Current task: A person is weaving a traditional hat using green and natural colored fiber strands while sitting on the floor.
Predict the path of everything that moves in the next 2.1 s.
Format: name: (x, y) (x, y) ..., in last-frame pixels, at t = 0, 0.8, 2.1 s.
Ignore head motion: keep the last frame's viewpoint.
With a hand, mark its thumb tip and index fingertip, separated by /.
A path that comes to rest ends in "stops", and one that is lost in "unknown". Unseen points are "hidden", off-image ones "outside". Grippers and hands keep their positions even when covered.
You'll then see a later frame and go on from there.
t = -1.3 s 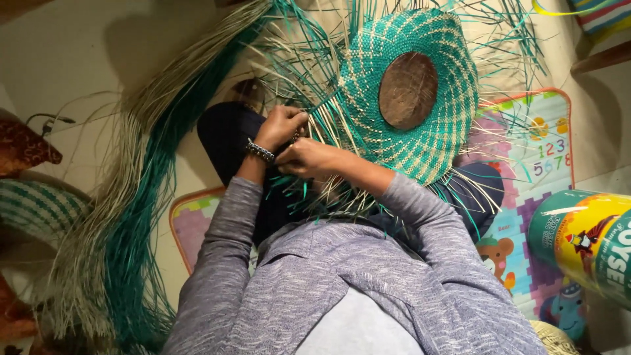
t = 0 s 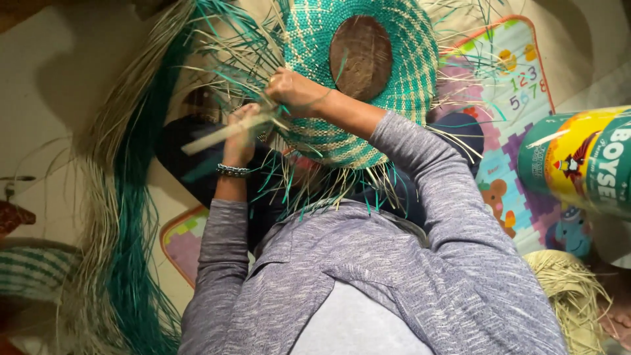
left hand: (255, 116)/(261, 107) (271, 109)/(272, 109) (268, 102)/(268, 112)
right hand: (275, 113)/(270, 108) (273, 106)/(276, 103) (269, 95)/(273, 87)

